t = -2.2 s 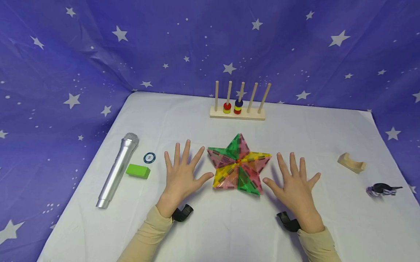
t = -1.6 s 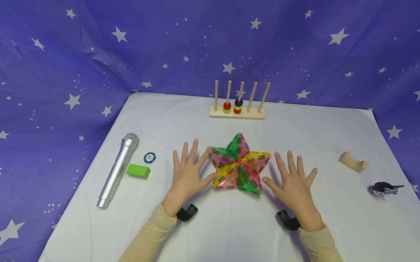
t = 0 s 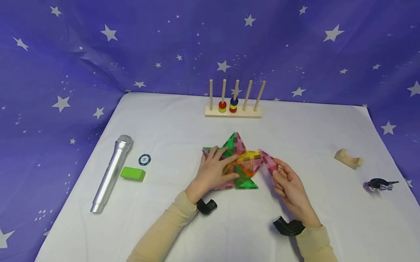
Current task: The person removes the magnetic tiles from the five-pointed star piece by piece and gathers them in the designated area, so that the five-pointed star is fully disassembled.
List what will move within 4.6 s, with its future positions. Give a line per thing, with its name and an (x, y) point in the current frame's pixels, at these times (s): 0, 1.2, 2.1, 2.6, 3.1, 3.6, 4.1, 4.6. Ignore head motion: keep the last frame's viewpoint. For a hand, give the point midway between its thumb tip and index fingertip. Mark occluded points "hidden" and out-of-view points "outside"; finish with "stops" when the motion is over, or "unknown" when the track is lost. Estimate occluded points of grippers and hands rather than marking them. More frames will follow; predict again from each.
pink triangular magnetic tile: (268, 162) (312, 146) stops
right hand: (273, 166) (283, 164) (247, 183) (256, 177) (252, 178) (249, 180) stops

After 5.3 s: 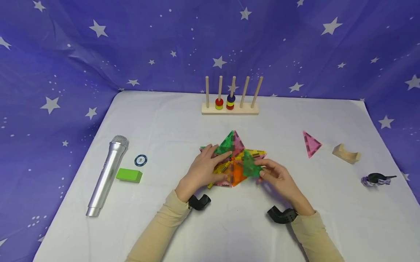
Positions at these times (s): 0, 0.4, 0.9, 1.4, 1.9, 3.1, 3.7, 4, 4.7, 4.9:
green triangular magnetic tile: (250, 166) (281, 135) (279, 138) stops
orange triangular magnetic tile: (238, 173) (238, 173) (238, 173) (238, 174) (239, 174) (242, 180) (260, 134) (255, 134) stops
right hand: (257, 169) (286, 136) (288, 137) (236, 175) (236, 174) (239, 180) (264, 131) (259, 130) (227, 176) (227, 176)

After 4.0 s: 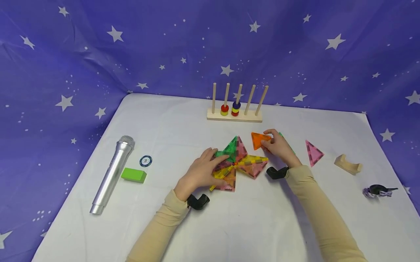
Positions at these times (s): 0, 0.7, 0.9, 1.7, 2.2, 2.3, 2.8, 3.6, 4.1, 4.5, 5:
pink triangular magnetic tile: (228, 183) (228, 183) (227, 183) (240, 183) (312, 176) (324, 179) (328, 182) (331, 185) stops
yellow triangular magnetic tile: (222, 173) (222, 173) (222, 173) (222, 173) (222, 173) (222, 173) (222, 173) (220, 181) (223, 181) (222, 185) (289, 176)
right hand: (263, 137) (231, 179) (231, 180) (246, 182) (319, 178) (331, 182) (337, 185) (222, 178) (223, 182) (226, 187) (293, 176)

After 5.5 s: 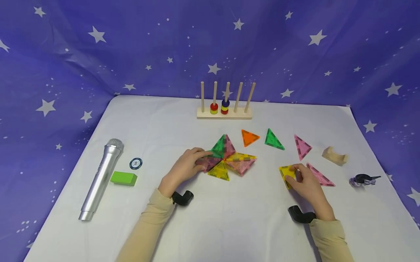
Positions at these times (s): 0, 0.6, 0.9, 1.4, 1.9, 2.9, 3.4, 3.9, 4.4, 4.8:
yellow triangular magnetic tile: (220, 172) (220, 172) (216, 174) (233, 171) (265, 172) (261, 175) stops
pink triangular magnetic tile: (210, 162) (210, 162) (210, 162) (210, 162) (210, 162) (206, 165) (204, 166) (200, 156) (203, 134) (201, 136)
right hand: (289, 174) (225, 182) (218, 179) (240, 174) (267, 174) (223, 159) (218, 160) stops

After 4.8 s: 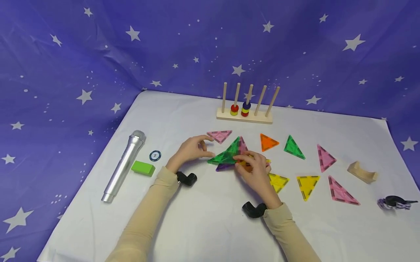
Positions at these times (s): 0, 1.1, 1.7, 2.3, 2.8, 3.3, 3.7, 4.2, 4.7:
green triangular magnetic tile: (221, 159) (223, 158) (221, 154) (223, 158) (219, 155) (200, 136) (193, 131) (194, 132) (195, 135)
left hand: (214, 147) (217, 158) (220, 152) (219, 157) (215, 154) (197, 135) (189, 128) (192, 130) (207, 147)

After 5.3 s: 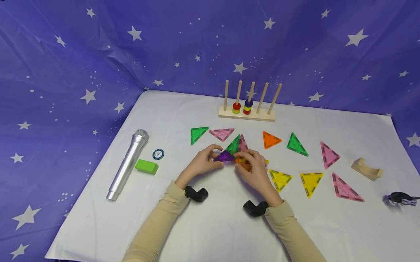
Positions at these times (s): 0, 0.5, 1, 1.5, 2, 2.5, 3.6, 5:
purple triangular magnetic tile: (224, 156) (227, 157) (204, 137) (182, 128) stops
green triangular magnetic tile: (234, 146) (234, 146) (234, 146) (234, 146) (234, 146) (232, 147) (224, 154) (203, 159)
left hand: (223, 158) (223, 160) (200, 137) (179, 129) (198, 131) (233, 146) (226, 156) (206, 160)

